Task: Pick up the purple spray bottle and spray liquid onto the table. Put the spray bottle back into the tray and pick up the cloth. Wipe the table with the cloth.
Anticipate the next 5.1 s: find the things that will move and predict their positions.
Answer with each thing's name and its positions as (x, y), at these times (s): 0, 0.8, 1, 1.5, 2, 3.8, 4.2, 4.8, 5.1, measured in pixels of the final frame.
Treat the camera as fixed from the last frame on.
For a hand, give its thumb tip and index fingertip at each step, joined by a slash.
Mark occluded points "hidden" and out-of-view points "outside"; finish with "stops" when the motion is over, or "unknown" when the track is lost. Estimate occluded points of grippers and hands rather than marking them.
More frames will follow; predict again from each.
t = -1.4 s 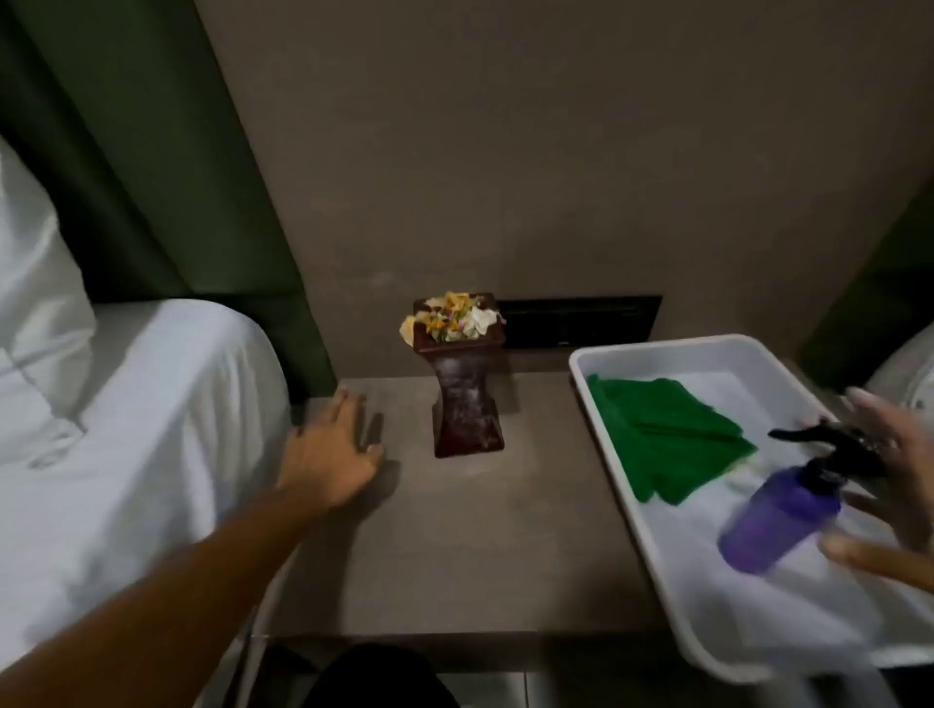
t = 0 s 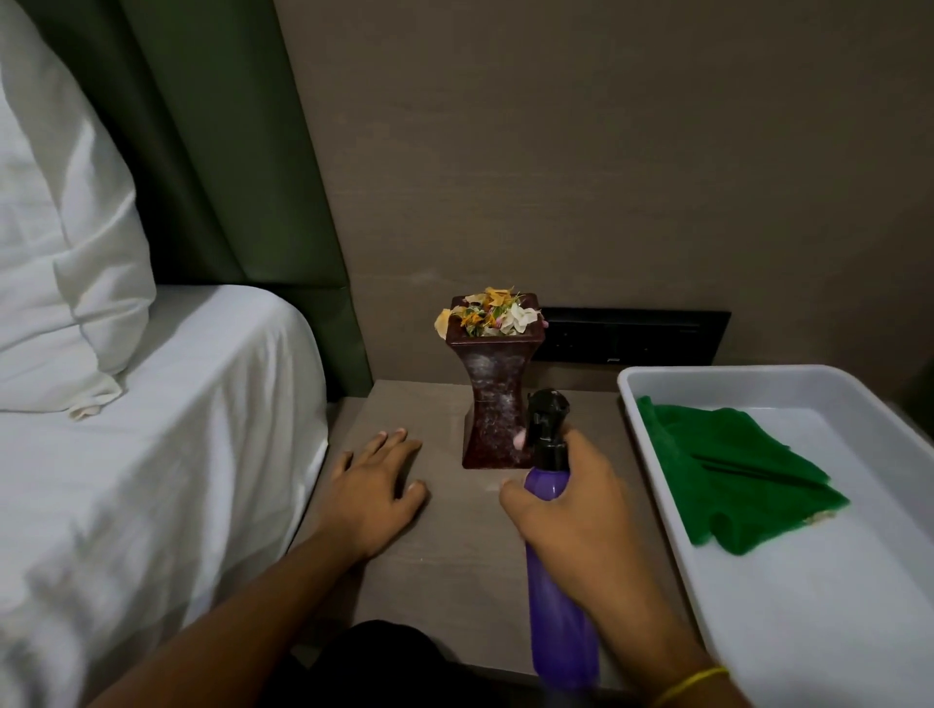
purple spray bottle: (556, 562) (556, 561) (563, 593) (568, 605) (553, 573) outside stops
green cloth: (733, 473) (733, 473) (733, 473) (733, 473) (733, 473) (733, 473) (733, 472) (644, 395) (502, 377)
left hand: (423, 476)/(417, 435) (406, 483)/(396, 445) (402, 484)/(394, 445) (397, 484)/(388, 447) (407, 515)/(399, 473) (517, 294)/(502, 304) (553, 316)/(532, 337) (544, 300)/(527, 327) (550, 285)/(527, 307)
right hand: (499, 485)/(515, 459) (499, 488)/(511, 467) (510, 515)/(518, 490) (516, 528)/(529, 497) (499, 497)/(510, 467) (808, 485)/(820, 459) (653, 483)/(680, 459) (625, 415)/(647, 395) (486, 404)/(476, 398)

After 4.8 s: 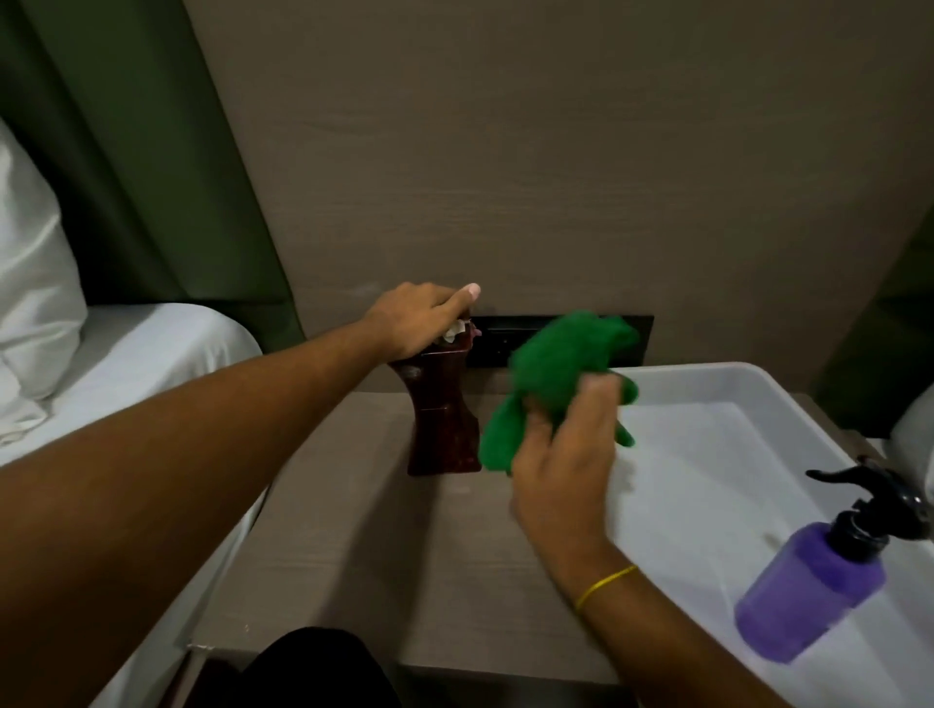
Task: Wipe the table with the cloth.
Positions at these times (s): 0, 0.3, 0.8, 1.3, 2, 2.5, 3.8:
green cloth: (559, 382) (428, 365) (438, 470) (401, 520) (471, 450) (419, 507) (650, 551)
left hand: (476, 285)/(468, 312) (481, 269)/(469, 291) (465, 276)/(460, 291) (441, 300)/(436, 318) (448, 283)/(443, 297) (398, 315)/(396, 330) (483, 415)/(460, 422)
right hand: (541, 403)/(561, 382) (411, 394)/(403, 387) (395, 467)/(406, 445) (401, 468)/(379, 457) (407, 476)/(421, 467) (405, 462)/(389, 464) (585, 514)/(596, 491)

